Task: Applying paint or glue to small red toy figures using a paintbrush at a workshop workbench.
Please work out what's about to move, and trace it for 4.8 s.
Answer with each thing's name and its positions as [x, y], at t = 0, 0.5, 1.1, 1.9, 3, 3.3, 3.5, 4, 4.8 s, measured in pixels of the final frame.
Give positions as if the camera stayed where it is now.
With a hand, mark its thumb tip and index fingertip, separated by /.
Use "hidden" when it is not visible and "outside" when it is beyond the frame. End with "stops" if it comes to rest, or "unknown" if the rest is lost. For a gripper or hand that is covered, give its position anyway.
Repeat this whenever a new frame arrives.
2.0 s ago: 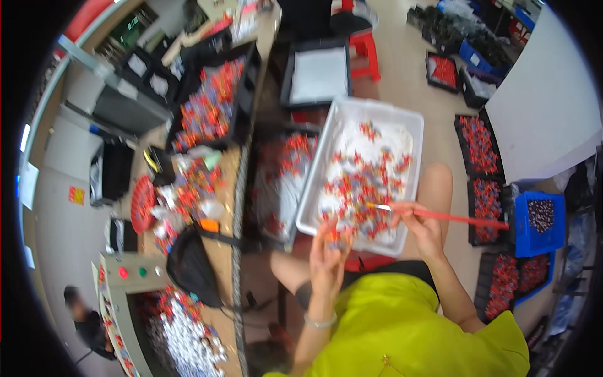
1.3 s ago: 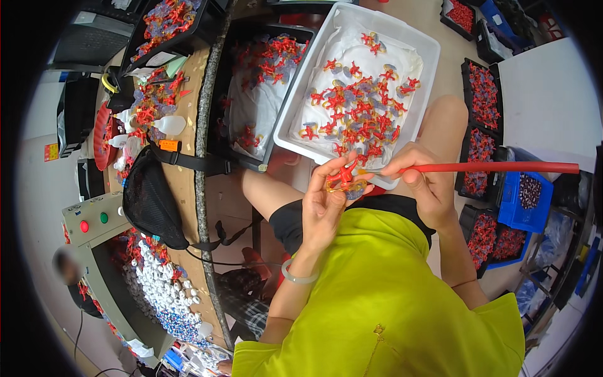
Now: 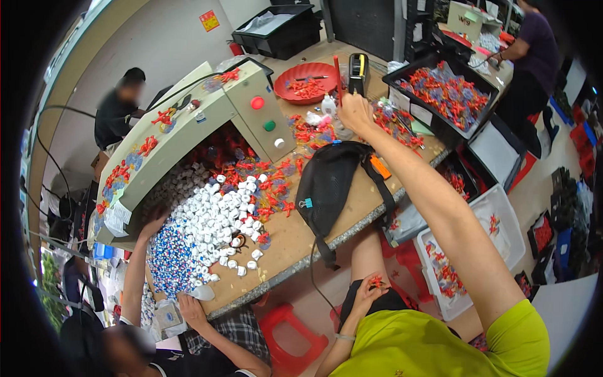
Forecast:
red-handled paintbrush: [338, 83] [382, 77] [512, 286] [525, 303] [526, 295] [523, 302] [524, 301] [528, 300] [516, 308]
red winged toy figure: [377, 282] [378, 277] [441, 267] [467, 292] [466, 296] [466, 296] [465, 297] [458, 298] [451, 300]
left hand: [382, 287]/[379, 272] [382, 285]/[380, 269] [442, 283]/[442, 249] [470, 304]/[470, 280] [467, 306]/[467, 284] [467, 306]/[467, 283] [467, 306]/[467, 284] [459, 316]/[464, 286] [453, 309]/[457, 286]
right hand: [341, 105]/[344, 105] [352, 86]/[357, 88] [504, 282]/[497, 274] [493, 296]/[489, 298] [494, 296]/[491, 299] [496, 295]/[492, 297] [496, 293]/[492, 295] [509, 299]/[500, 298] [487, 303]/[484, 302]

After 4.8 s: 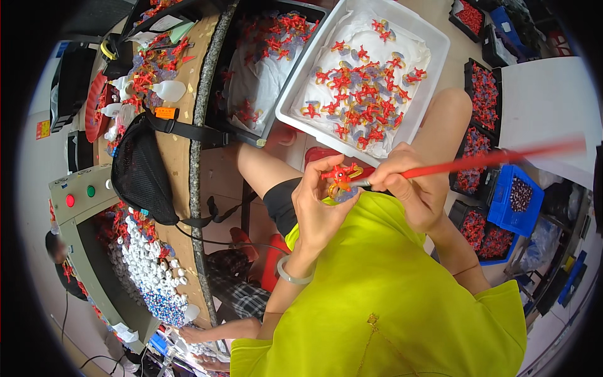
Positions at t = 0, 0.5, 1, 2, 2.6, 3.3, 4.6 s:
red-handled paintbrush: [457, 165] [401, 185] [403, 184] [436, 177] [483, 184] [470, 178] [438, 168]
red winged toy figure: [342, 180] [345, 182] [346, 180] [297, 110] hidden hidden hidden
left hand: [357, 188]/[338, 158] [362, 191]/[345, 155] [323, 172]/[352, 163] [270, 106]/[297, 93] [253, 105]/[248, 100] [250, 100]/[244, 93] [344, 166]/[344, 148]
right hand: [381, 181]/[377, 179] [358, 170]/[371, 164] [357, 170]/[378, 171] [388, 142]/[403, 143] [483, 137]/[485, 144] [460, 133]/[467, 139] [406, 152]/[390, 141]

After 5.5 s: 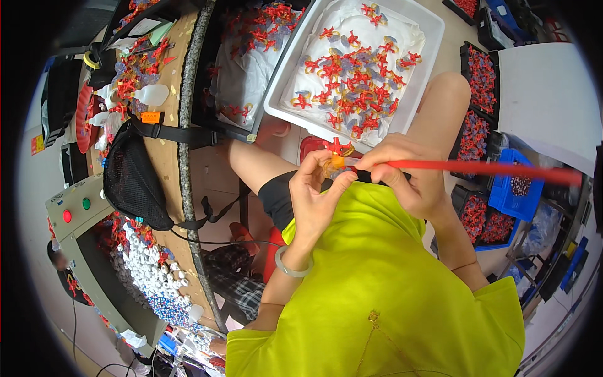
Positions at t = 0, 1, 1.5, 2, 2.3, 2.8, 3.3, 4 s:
red-handled paintbrush: [450, 167] [404, 178] [404, 166] [444, 169] [447, 154] [452, 164] [453, 160] [461, 151]
red winged toy figure: [337, 156] [342, 167] [351, 190] [338, 160] [337, 162] [335, 163] [341, 167] [341, 170]
left hand: [353, 175]/[336, 154] [317, 152]/[351, 153] [337, 188]/[359, 154] [356, 186]/[338, 147] [355, 186]/[336, 148] [360, 188]/[335, 149] [362, 188]/[339, 154] [351, 196]/[337, 151]
right hand: [375, 169]/[370, 168] [359, 161]/[362, 162] [375, 170]/[379, 173] [388, 166]/[373, 160] [382, 163]/[376, 160] [378, 167]/[376, 164] [374, 169]/[374, 170] [387, 164]/[383, 170]

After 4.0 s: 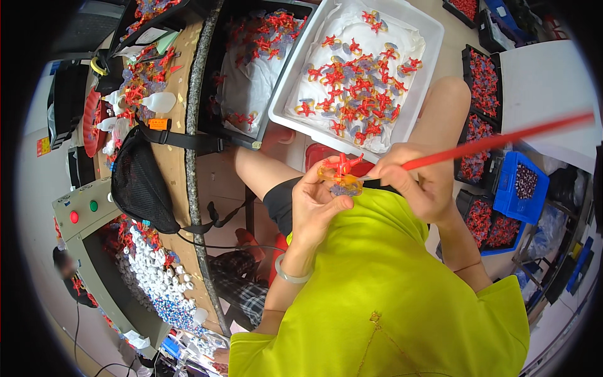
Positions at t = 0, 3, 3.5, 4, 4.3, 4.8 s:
red-handled paintbrush: [457, 153] hidden hidden hidden [447, 152] [462, 191]
red winged toy figure: [236, 120] [255, 161] [257, 171] [277, 182] [321, 167] [342, 168]
left hand: [352, 200]/[339, 157] [268, 147]/[262, 147] [250, 153]/[261, 143] [304, 191]/[292, 146] [330, 186]/[322, 146] [351, 185]/[333, 149]

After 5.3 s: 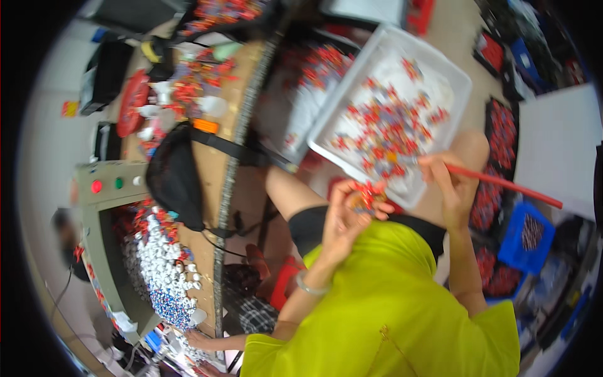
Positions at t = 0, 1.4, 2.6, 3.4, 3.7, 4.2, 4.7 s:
red-handled paintbrush: [479, 176] [152, 27] [135, 61] [134, 69] [135, 68] [136, 66] [139, 63]
left hand: [372, 212]/[363, 184] [287, 172]/[283, 172] [285, 171]/[278, 167] stops
right hand: [435, 163]/[424, 164] [152, 42]/[163, 33] [152, 65]/[151, 52] [151, 59]/[153, 57] [151, 57]/[153, 55] stops

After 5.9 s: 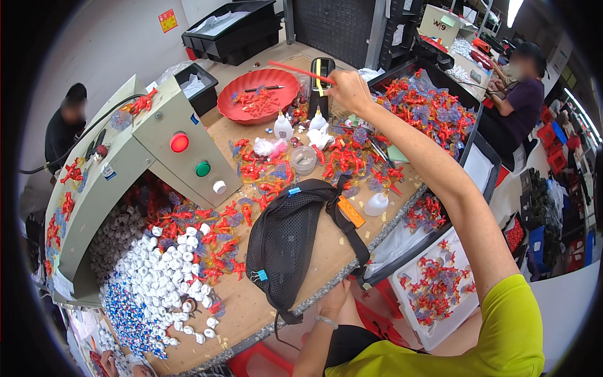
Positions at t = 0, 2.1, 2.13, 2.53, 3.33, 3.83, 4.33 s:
red-handled paintbrush: [311, 74] [338, 71] [341, 69] [442, 125] [473, 323] [468, 319] [460, 316]
strip of yellow tape: [318, 80] hidden hidden [455, 221] [457, 338] [458, 336] hidden
left hand: [343, 278]/[336, 274] [345, 273]/[338, 267] [345, 272]/[338, 266] [344, 280]/[341, 276] [454, 351]/[453, 324] [448, 348]/[454, 323] [428, 349]/[451, 327]
right hand: [327, 95]/[334, 86] [331, 97]/[341, 94] [335, 97]/[344, 94] [423, 156]/[419, 167] [459, 344]/[456, 346] [461, 339]/[456, 340] [448, 340]/[445, 341]

